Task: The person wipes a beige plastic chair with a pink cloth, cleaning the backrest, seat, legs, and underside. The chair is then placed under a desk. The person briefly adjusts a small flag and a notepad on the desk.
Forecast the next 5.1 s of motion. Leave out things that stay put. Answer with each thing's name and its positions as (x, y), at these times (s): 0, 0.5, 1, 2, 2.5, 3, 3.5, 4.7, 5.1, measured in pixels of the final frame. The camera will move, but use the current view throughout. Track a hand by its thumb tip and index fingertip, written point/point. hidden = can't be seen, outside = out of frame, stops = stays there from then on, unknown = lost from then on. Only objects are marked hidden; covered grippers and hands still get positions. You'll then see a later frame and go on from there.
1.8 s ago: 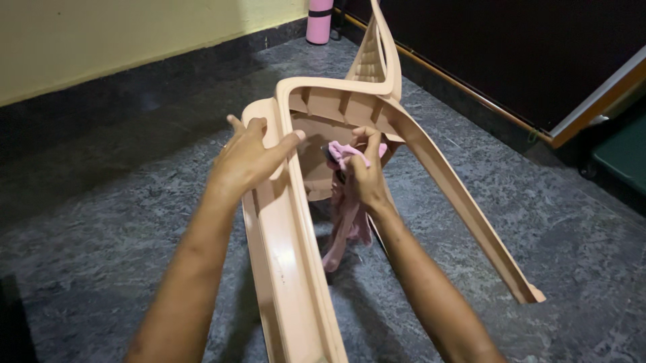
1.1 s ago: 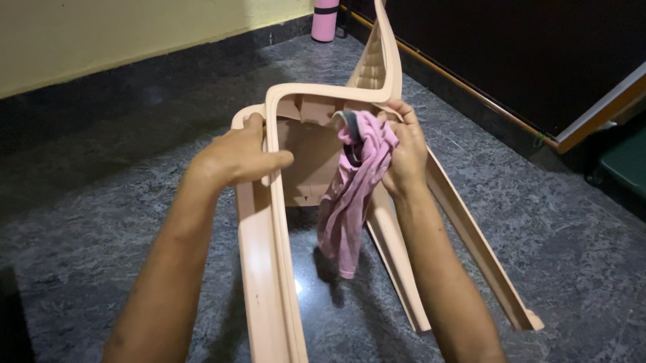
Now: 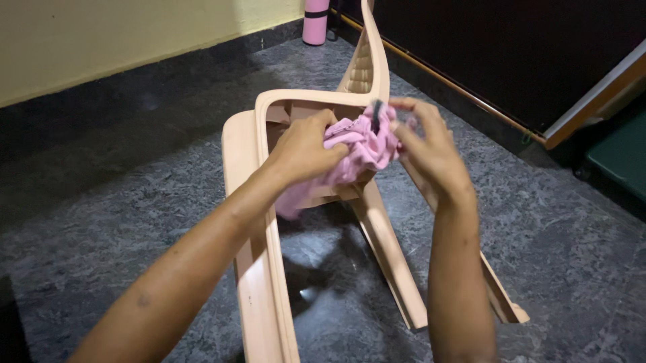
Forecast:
beige plastic chair: (313, 146) (313, 146) (294, 143) (275, 147) (274, 145) (286, 142) stops
pink cloth: (355, 146) (315, 165) (319, 144) (295, 150) (279, 146) (262, 144) (257, 151) (338, 147) (328, 147)
left hand: (343, 148)/(335, 134) (306, 117)/(305, 116) (259, 135)/(255, 91) (238, 139)/(236, 95) (241, 138)/(237, 93) (246, 138)/(241, 92) stops
right hand: (390, 129)/(389, 108) (323, 159)/(340, 142) (332, 142)/(336, 123) (306, 138)/(295, 117) (288, 137)/(280, 117) (270, 135)/(265, 113) (258, 134)/(246, 114) (343, 132)/(345, 117) (333, 134)/(329, 115)

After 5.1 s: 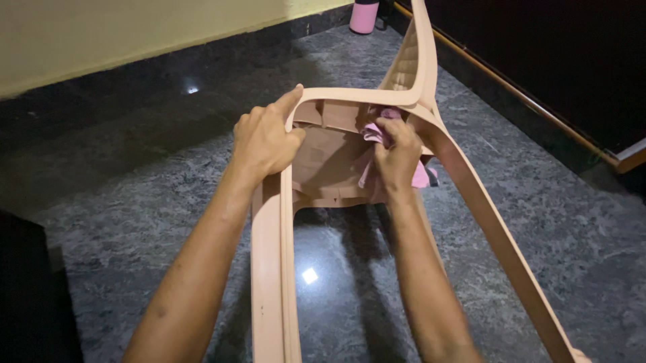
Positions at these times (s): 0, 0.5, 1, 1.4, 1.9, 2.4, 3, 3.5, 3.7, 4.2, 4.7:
beige plastic chair: (343, 146) (342, 147) (348, 142) (350, 140) (353, 136) (346, 136) (345, 142) (348, 139) (347, 137) (351, 143) (346, 143)
pink cloth: (378, 149) (365, 163) (383, 184) (383, 173) (358, 160) (366, 168) (345, 186) (382, 151) (373, 155) (365, 177) (370, 162)
right hand: (386, 135)/(384, 115) (381, 160)/(378, 127) (411, 172)/(423, 173) (376, 154)/(398, 148) (337, 174)/(326, 157) (349, 163)/(373, 135) (320, 204)/(305, 188) (351, 171)/(345, 156) (344, 183)/(338, 167) (348, 198)/(334, 185) (353, 174)/(374, 146)

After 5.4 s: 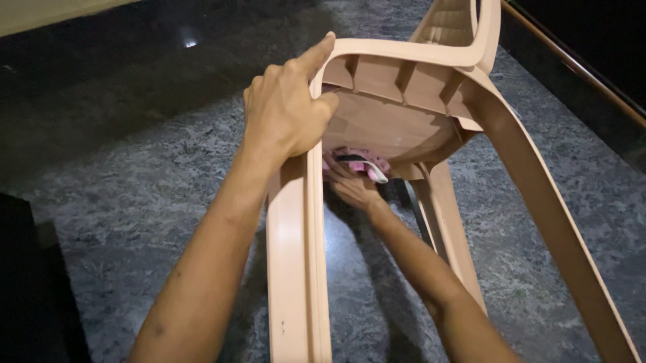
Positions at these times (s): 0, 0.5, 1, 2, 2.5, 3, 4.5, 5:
pink cloth: (360, 165) (399, 121) (385, 161) (370, 123) (403, 143) (362, 168) (375, 165) (347, 174)
right hand: (339, 183)/(326, 168) (373, 150)/(373, 131) (373, 183)/(364, 168) (350, 146)/(352, 120) (377, 149)/(413, 139) (337, 182)/(325, 164) (365, 161)/(398, 160) (338, 177)/(368, 163)

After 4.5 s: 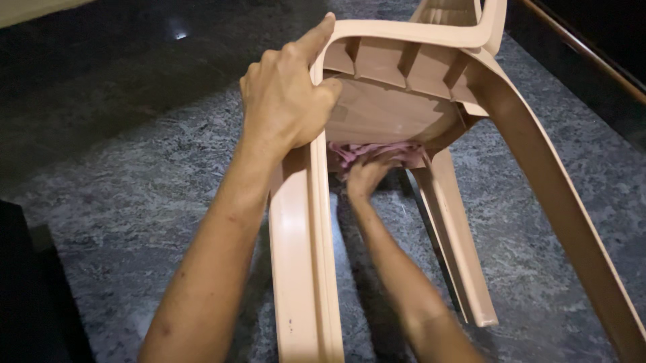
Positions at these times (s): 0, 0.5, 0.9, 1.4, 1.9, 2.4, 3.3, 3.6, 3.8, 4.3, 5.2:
beige plastic chair: (389, 103) (386, 106) (389, 108) (389, 100) (394, 102) (390, 105) (390, 105) (388, 105) (388, 104) (386, 105) (376, 96)
pink cloth: (376, 155) (347, 165) (358, 164) (375, 111) (372, 104) (409, 139) (361, 129) (431, 127) (411, 147) (350, 161) (450, 72)
left hand: (332, 87)/(327, 12) (328, 83)/(327, 8) (324, 78)/(325, 8) (322, 79)/(323, 8) (323, 81)/(325, 7) (325, 83)/(325, 9) (325, 84)/(326, 11) (325, 84)/(325, 10) (323, 86)/(324, 12) (326, 83)/(326, 12) (317, 79)/(313, 11)
right hand: (365, 151)/(399, 150) (337, 168)/(368, 153) (363, 169)/(378, 155) (357, 132)/(369, 110) (354, 136)/(357, 112) (391, 143)/(410, 136) (361, 161)/(359, 148) (397, 151)/(424, 118) (384, 153)/(422, 139) (335, 164)/(365, 157) (487, 49)/(480, 32)

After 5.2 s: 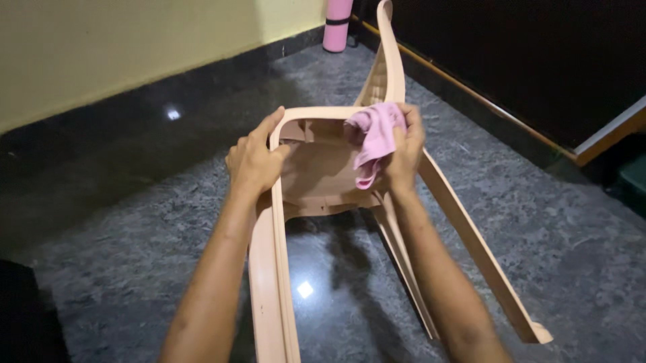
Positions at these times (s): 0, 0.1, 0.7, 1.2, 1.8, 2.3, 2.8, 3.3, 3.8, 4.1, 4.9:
beige plastic chair: (328, 156) (331, 158) (332, 165) (337, 159) (380, 129) (373, 86) (342, 101) (322, 98) (297, 85) (267, 85) (264, 86)
pink cloth: (376, 136) (394, 123) (404, 130) (402, 143) (460, 133) (485, 122) (447, 137) (399, 152) (350, 147) (297, 158) (287, 164)
left hand: (285, 150)/(277, 107) (286, 151)/(276, 109) (287, 158)/(267, 122) (295, 157)/(258, 132) (314, 149)/(278, 99) (273, 154)/(248, 89) (254, 173)/(214, 101) (226, 163)/(204, 120) (245, 154)/(227, 110) (262, 147)/(268, 122) (259, 149)/(268, 132)
right hand: (395, 120)/(389, 110) (417, 98)/(408, 97) (389, 99)/(390, 115) (392, 113)/(393, 122) (455, 98)/(455, 101) (486, 84)/(502, 65) (446, 110)/(461, 94) (394, 123)/(415, 107) (344, 115)/(366, 108) (282, 127)/(301, 119) (267, 142)/(280, 127)

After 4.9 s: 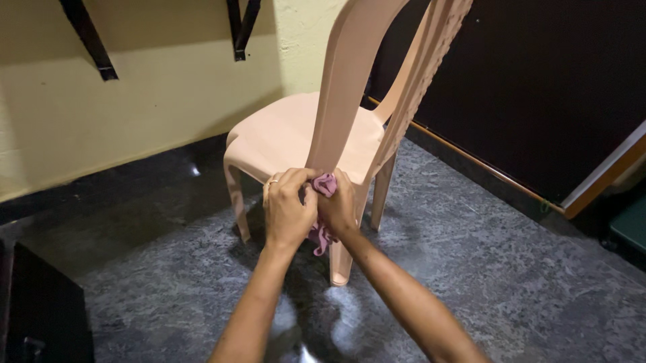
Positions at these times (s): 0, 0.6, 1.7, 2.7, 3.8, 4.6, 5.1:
beige plastic chair: (318, 141) (354, 111) outside outside outside outside outside
pink cloth: (323, 202) (462, 77) outside outside outside outside outside
left hand: (308, 186)/(316, 174) (346, 92)/(366, 55) outside (362, 9)/outside outside outside outside
right hand: (309, 184)/(319, 172) (461, 39)/(480, 31) outside outside outside outside outside

